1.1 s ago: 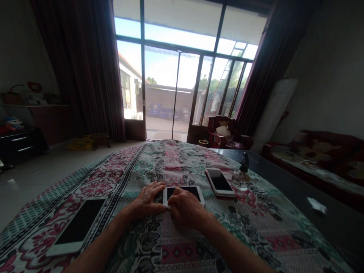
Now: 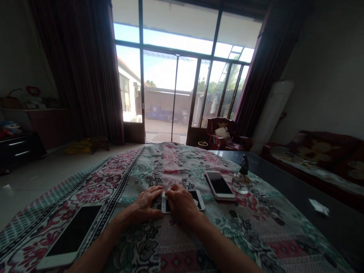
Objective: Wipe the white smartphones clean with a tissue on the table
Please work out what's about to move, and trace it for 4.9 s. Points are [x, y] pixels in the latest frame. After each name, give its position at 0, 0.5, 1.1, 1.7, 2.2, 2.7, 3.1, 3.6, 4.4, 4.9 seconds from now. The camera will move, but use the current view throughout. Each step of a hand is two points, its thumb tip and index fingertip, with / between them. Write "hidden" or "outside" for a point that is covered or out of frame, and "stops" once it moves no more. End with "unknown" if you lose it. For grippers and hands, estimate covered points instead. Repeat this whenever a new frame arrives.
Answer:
white tissue: [166, 194] [165, 194] [170, 203] [178, 200] [189, 190] [168, 198] [194, 192] [172, 199] [173, 202] [194, 194]
right hand: [169, 197]/[166, 201] [168, 201]/[164, 202] [172, 216]/[168, 211] [182, 206]/[178, 207] [194, 197]/[188, 192] [169, 215]/[162, 206] [197, 201]/[189, 194] [173, 215]/[166, 209] [175, 217]/[166, 213] [199, 202]/[190, 198]

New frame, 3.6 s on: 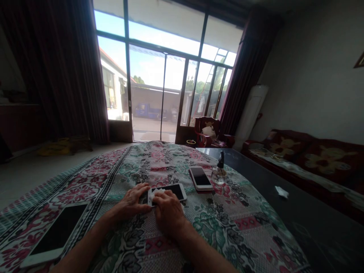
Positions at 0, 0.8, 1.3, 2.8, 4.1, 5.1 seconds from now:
white tissue: [157, 193] [158, 195] [177, 186] [165, 194] [169, 187] [157, 192]
right hand: [158, 206]/[151, 201] [159, 208]/[151, 204] [181, 193]/[174, 190] [169, 200]/[165, 202] [171, 195]/[167, 185] [159, 205]/[152, 196]

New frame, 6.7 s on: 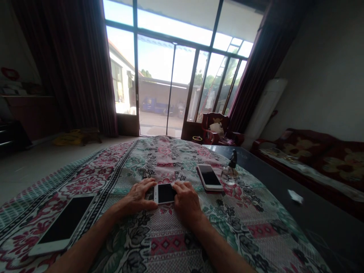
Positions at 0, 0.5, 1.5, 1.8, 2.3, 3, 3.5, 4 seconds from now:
white tissue: [173, 185] [172, 185] [184, 182] [170, 188] [183, 184] [176, 185] [163, 193] [179, 186]
right hand: [177, 194]/[171, 184] [176, 194]/[169, 188] [186, 189]/[181, 181] [169, 201]/[164, 191] [186, 191]/[178, 187] [179, 194]/[173, 186] [163, 208]/[156, 203] [178, 197]/[174, 187]

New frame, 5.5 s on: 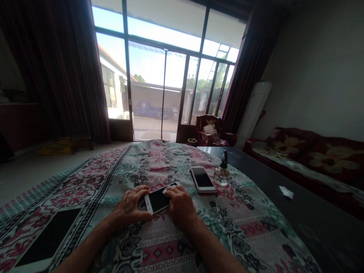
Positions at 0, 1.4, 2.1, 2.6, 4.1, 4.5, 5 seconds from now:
white tissue: [167, 190] [154, 200] [148, 208] [150, 208] [159, 200] [157, 201] [154, 209]
left hand: [149, 215]/[151, 194] [147, 222]/[148, 198] [145, 226]/[146, 202] [146, 228]/[146, 204] stops
right hand: [171, 199]/[162, 193] [157, 214]/[148, 206] [153, 224]/[143, 221] [154, 226]/[144, 224] [160, 215]/[153, 207] [159, 220]/[150, 208] [154, 228]/[147, 221]

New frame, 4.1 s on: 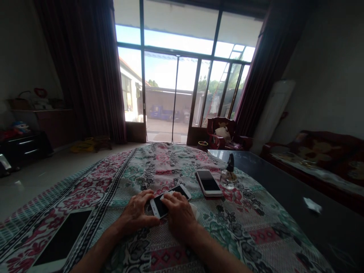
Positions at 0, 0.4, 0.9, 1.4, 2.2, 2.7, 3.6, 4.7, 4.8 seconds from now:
white tissue: [166, 196] [164, 196] [161, 203] [166, 197] [179, 190] [170, 197] [182, 191] [162, 199] [162, 198]
right hand: [167, 209]/[160, 201] [165, 213]/[158, 202] [160, 219]/[154, 213] [169, 209]/[161, 204] [183, 198]/[175, 194] [174, 207]/[166, 202] [183, 202]/[175, 196] [162, 219]/[155, 212] [167, 212]/[159, 207]

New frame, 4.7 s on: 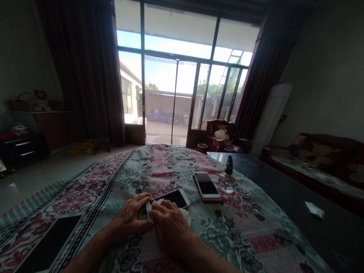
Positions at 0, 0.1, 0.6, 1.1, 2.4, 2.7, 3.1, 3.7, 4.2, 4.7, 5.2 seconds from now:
white smartphone: [168, 203] [168, 204] [166, 206] [168, 205] [180, 217] stops
white tissue: [156, 203] [157, 202] [177, 190] [160, 200] [169, 217] [190, 205] [168, 216] [166, 213] [165, 214] [184, 219] [169, 213]
left hand: [148, 224]/[152, 199] [148, 224]/[152, 199] [149, 224]/[153, 200] [150, 225]/[151, 200] [156, 236]/[160, 212] stops
right hand: [156, 224]/[149, 217] [161, 217]/[153, 212] [179, 200]/[173, 192] [160, 217]/[154, 208] [168, 242]/[160, 230] [193, 215]/[184, 207] [168, 240]/[162, 234] [172, 230]/[162, 218] [173, 230]/[160, 224] [193, 239]/[177, 230] [174, 237]/[161, 227]

